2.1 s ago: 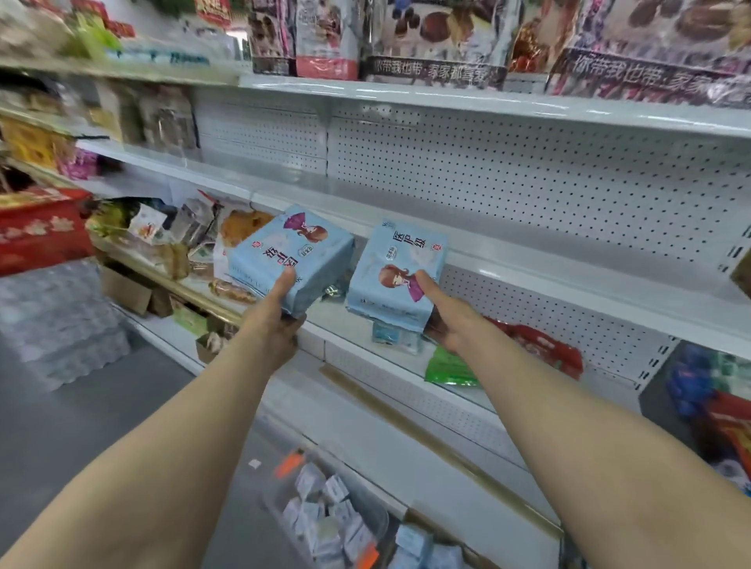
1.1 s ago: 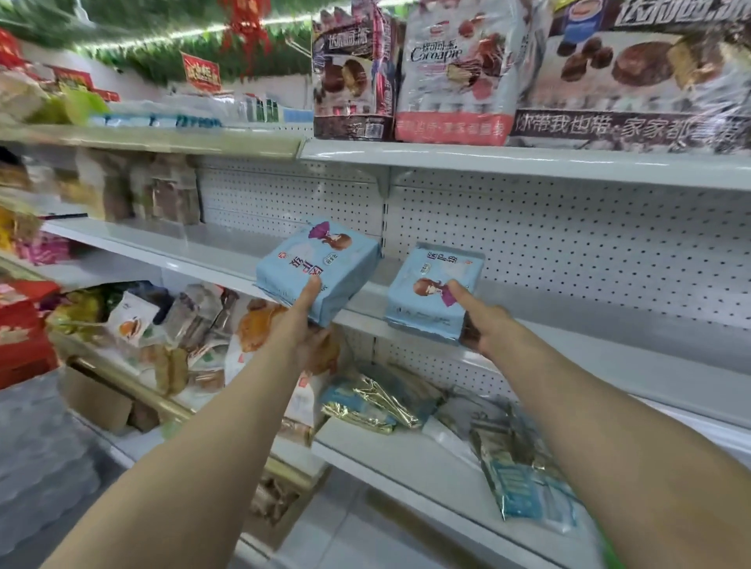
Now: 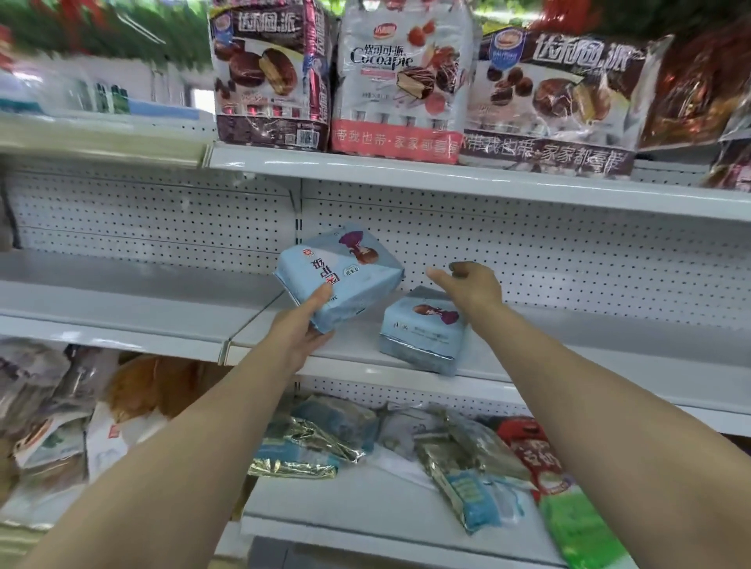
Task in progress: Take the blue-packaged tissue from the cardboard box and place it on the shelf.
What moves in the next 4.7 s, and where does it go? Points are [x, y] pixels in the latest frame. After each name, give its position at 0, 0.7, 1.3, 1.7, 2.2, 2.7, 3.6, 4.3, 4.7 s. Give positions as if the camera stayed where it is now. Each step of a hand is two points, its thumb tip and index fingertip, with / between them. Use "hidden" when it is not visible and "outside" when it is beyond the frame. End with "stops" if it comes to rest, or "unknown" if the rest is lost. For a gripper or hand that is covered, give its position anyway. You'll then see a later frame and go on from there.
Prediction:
light blue tissue pack: [340, 276] [329, 254] [295, 251] [289, 255] [295, 258] [298, 258] [295, 257] [304, 247] [306, 248]
left hand: [334, 289]/[329, 298] [313, 270]/[309, 276] [303, 286]/[293, 258] [268, 224]/[303, 246] [301, 258]/[286, 237] [296, 251]/[275, 243] [312, 262]/[314, 252] [317, 261]/[313, 257] [317, 257]/[303, 257]
right hand: [426, 265]/[451, 266] [370, 242]/[385, 252] [358, 233]/[356, 259] [349, 236]/[358, 254] [346, 263]/[368, 246] [336, 260]/[358, 260] [332, 281]/[348, 273] [333, 273]/[348, 270] [330, 267]/[358, 251]

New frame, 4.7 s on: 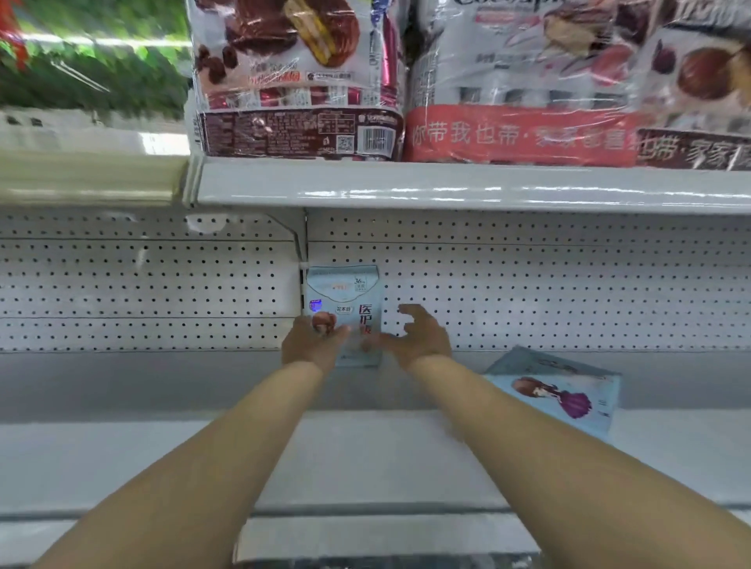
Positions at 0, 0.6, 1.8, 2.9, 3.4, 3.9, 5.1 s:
light blue tissue pack: [554, 395] [554, 395] [499, 394] [453, 329] [403, 363] [349, 349] [341, 334]
left hand: [347, 323]/[321, 322] [483, 375]/[449, 384] [479, 380]/[454, 354] [438, 338]/[417, 349] [386, 344]/[369, 332] [349, 370]/[335, 334] [334, 371]/[324, 352]
right hand: [369, 335]/[399, 306] [567, 344]/[594, 377] [511, 323]/[514, 339] [466, 348]/[457, 355] [425, 381]/[438, 361] [370, 372]/[394, 357] [361, 358]/[384, 344]

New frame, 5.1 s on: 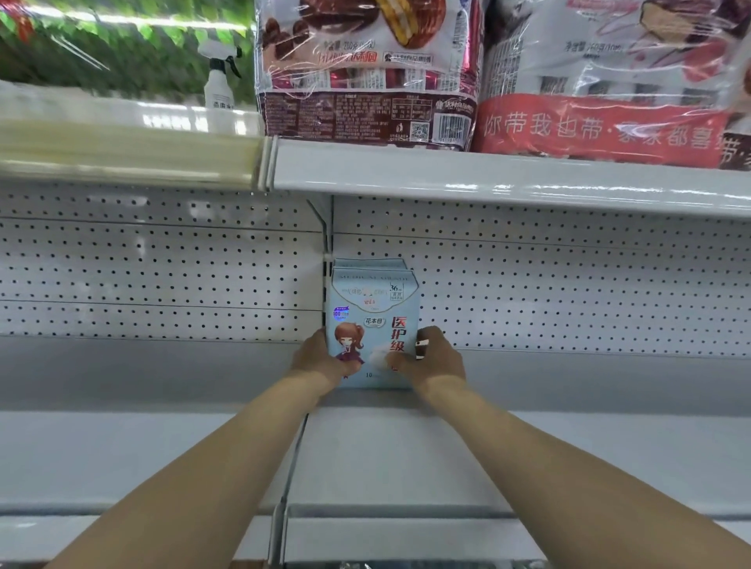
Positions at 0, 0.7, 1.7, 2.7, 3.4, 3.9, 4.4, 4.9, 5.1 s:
light blue tissue pack: [373, 330] [368, 307] stops
left hand: [361, 366]/[350, 347] [589, 393]/[522, 303] outside outside outside outside outside outside outside
right hand: [390, 354]/[412, 341] [663, 412]/[666, 317] unknown

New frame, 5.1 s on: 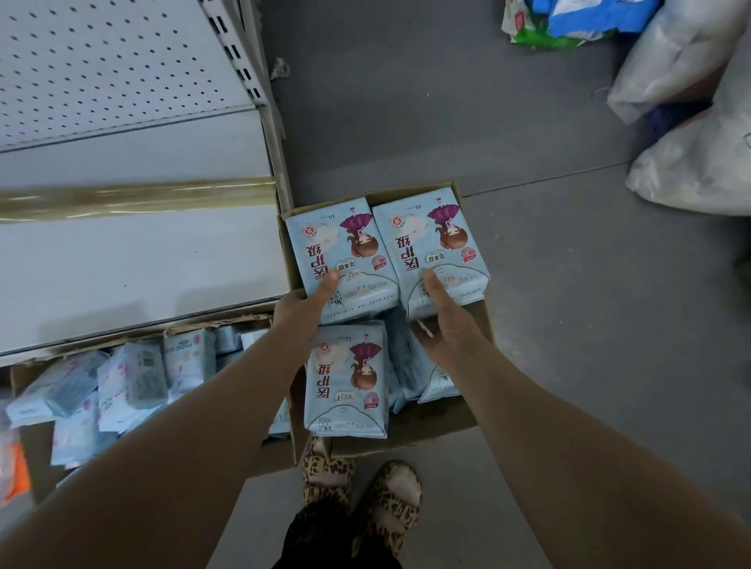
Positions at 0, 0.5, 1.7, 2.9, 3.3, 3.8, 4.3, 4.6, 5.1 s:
light blue tissue pack: [341, 259] [328, 268] hidden hidden hidden hidden hidden hidden hidden
light blue tissue pack: [431, 250] [475, 275] hidden hidden hidden hidden hidden hidden hidden
left hand: [342, 273]/[336, 293] [309, 272]/[308, 299] unknown
right hand: [417, 277]/[421, 274] [466, 301]/[458, 313] unknown

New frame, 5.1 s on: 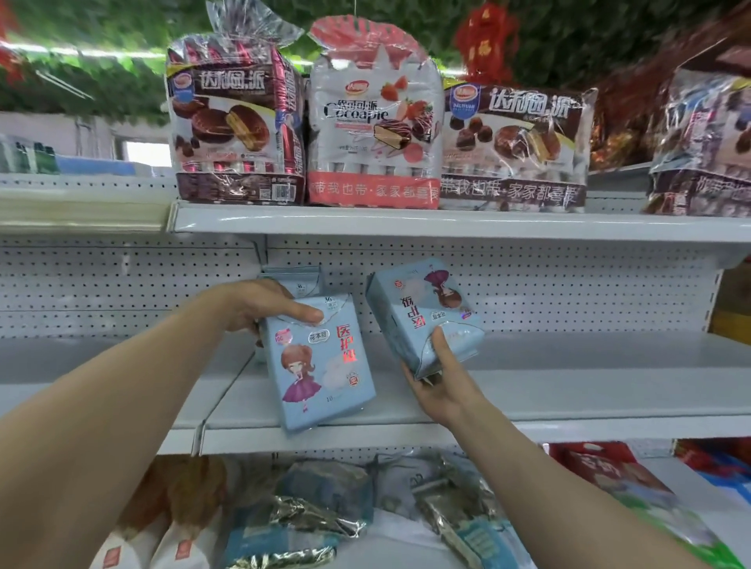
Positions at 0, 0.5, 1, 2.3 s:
light blue tissue pack: [317, 361] [287, 338] [284, 331] hidden
light blue tissue pack: [425, 316] [395, 302] [386, 301] [275, 350]
left hand: [327, 328]/[304, 328] [295, 315]/[290, 280] [287, 310]/[286, 278] [261, 349]/[262, 325]
right hand: [430, 328]/[420, 339] [403, 318]/[400, 329] [393, 321]/[391, 328] [286, 316]/[322, 282]

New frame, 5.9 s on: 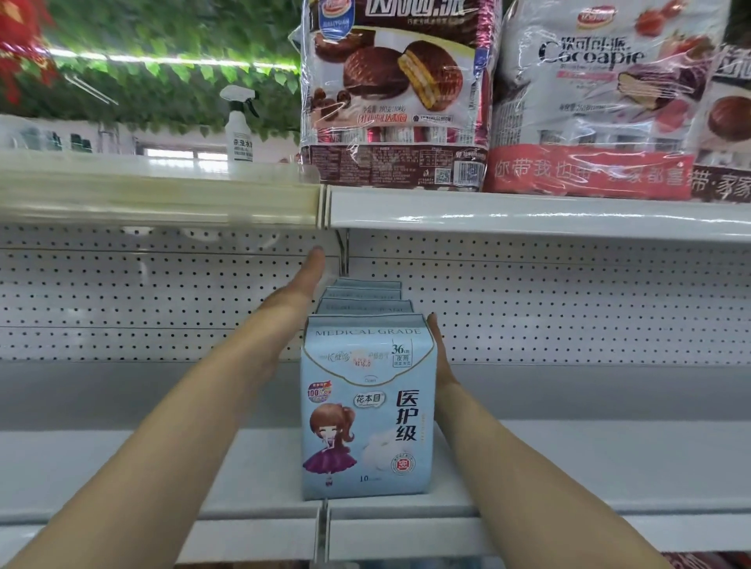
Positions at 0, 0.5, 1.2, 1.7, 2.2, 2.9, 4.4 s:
light blue tissue pack: hidden [374, 283] [381, 281] [360, 287] [282, 284] [160, 276] [43, 271]
light blue tissue pack: hidden [371, 291] [374, 292] [354, 297] [276, 294] [154, 286] [37, 281]
light blue tissue pack: hidden [369, 299] [368, 306] [349, 310] [273, 307] [150, 297] [32, 294]
light blue tissue pack: hidden [366, 405] [359, 409] [344, 420] [258, 416] [130, 398] [8, 394]

